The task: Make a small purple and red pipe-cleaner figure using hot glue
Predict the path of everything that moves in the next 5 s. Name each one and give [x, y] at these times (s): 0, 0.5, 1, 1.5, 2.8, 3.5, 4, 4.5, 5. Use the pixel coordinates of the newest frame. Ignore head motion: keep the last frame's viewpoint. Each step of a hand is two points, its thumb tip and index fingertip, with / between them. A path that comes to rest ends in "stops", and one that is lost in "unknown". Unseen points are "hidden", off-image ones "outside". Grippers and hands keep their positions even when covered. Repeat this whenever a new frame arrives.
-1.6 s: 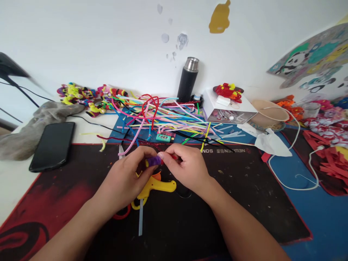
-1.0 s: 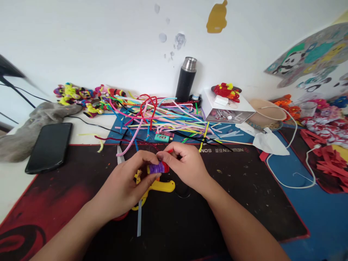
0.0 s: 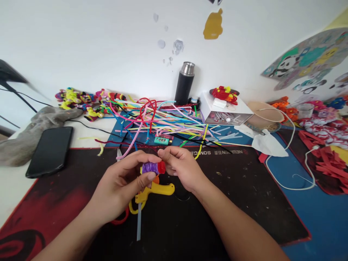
purple and red pipe-cleaner figure: [154, 168] [142, 155] [144, 157] [147, 156] stops
left hand: [156, 172]/[159, 163] [144, 158]/[145, 149] [149, 159]/[151, 151] [151, 158]/[153, 151] [150, 157]/[149, 150] [154, 158]/[151, 151] [150, 156]/[149, 151] [152, 158]/[150, 152] [154, 157]/[151, 153]
right hand: [156, 149]/[164, 162] [164, 143]/[165, 151] [153, 154]/[156, 157] [153, 154]/[157, 157] [158, 156]/[157, 160] [159, 159]/[158, 163] [160, 154]/[157, 154] [158, 156]/[156, 158] [159, 157]/[157, 159]

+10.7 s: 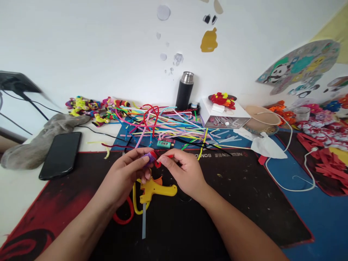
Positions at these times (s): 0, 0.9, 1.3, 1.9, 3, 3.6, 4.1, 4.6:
purple and red pipe-cleaner figure: [151, 157] [150, 161] [156, 166] [160, 171] [157, 165] [153, 159] [150, 157] [150, 158]
left hand: [155, 157]/[153, 153] [157, 159]/[156, 155] [167, 168]/[163, 163] [167, 174]/[158, 165] [163, 168]/[162, 158] [157, 160]/[157, 153] [154, 157]/[153, 151] [156, 160]/[155, 152]
right hand: [160, 157]/[158, 163] [161, 157]/[158, 162] [161, 157]/[158, 162] [159, 156]/[156, 162] [157, 154]/[168, 164] [158, 154]/[162, 161] [155, 160]/[154, 166] [157, 160]/[155, 166]

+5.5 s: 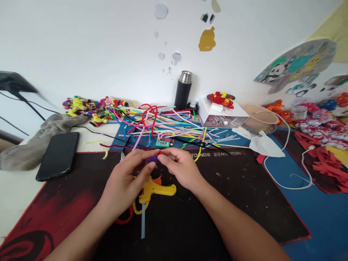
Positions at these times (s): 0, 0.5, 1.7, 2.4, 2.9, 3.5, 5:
left hand: [155, 162]/[159, 155] [153, 164]/[157, 152] [153, 162]/[153, 158] [151, 156]/[148, 162] [150, 155]/[146, 163] [153, 157]/[147, 163] [154, 158]/[152, 157]
right hand: [155, 157]/[153, 157] [154, 160]/[152, 159] [157, 159]/[153, 155] [155, 163]/[150, 156] [153, 165]/[149, 158] [154, 164]/[150, 156] [158, 159]/[155, 162]

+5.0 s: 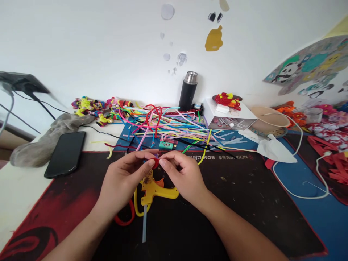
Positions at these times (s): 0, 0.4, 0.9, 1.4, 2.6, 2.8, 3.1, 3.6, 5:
purple and red pipe-cleaner figure: [156, 162] [156, 162] [157, 163] [157, 162] [158, 163] [158, 163] [152, 158] [131, 145] [154, 162]
yellow hot glue gun: [153, 190] [153, 190] [153, 190] [153, 190] [153, 190] [153, 190] [153, 190] [151, 189] [180, 148]
left hand: [157, 160]/[155, 159] [159, 162]/[155, 159] [159, 160]/[157, 159] [157, 161]/[156, 160] [159, 165]/[155, 165] [159, 166]/[156, 165] [154, 160]/[148, 160] [126, 141]/[122, 147] [155, 159]/[152, 161]
right hand: [161, 160]/[158, 164] [162, 161]/[162, 166] [161, 162]/[162, 166] [158, 160]/[163, 165] [161, 161]/[166, 166] [161, 161]/[166, 165] [160, 159]/[163, 165] [148, 206]/[155, 183] [165, 154]/[169, 159]

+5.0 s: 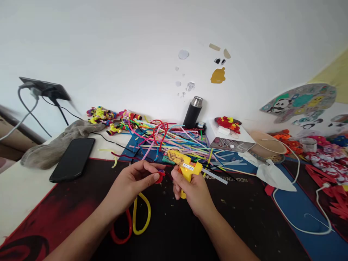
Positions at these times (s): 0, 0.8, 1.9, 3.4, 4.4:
purple and red pipe-cleaner figure: [160, 176] [164, 183] [164, 183] [145, 161] [151, 166]
yellow hot glue gun: [185, 165] [184, 166] [185, 165] [178, 173] [179, 172]
left hand: [162, 173]/[157, 175] [169, 182]/[164, 178] [167, 181]/[162, 180] [144, 156]/[142, 157] [150, 161]/[147, 163]
right hand: [171, 169]/[173, 175] [165, 177]/[169, 175] [167, 177]/[170, 175] [169, 176]/[162, 188] [170, 173]/[167, 190]

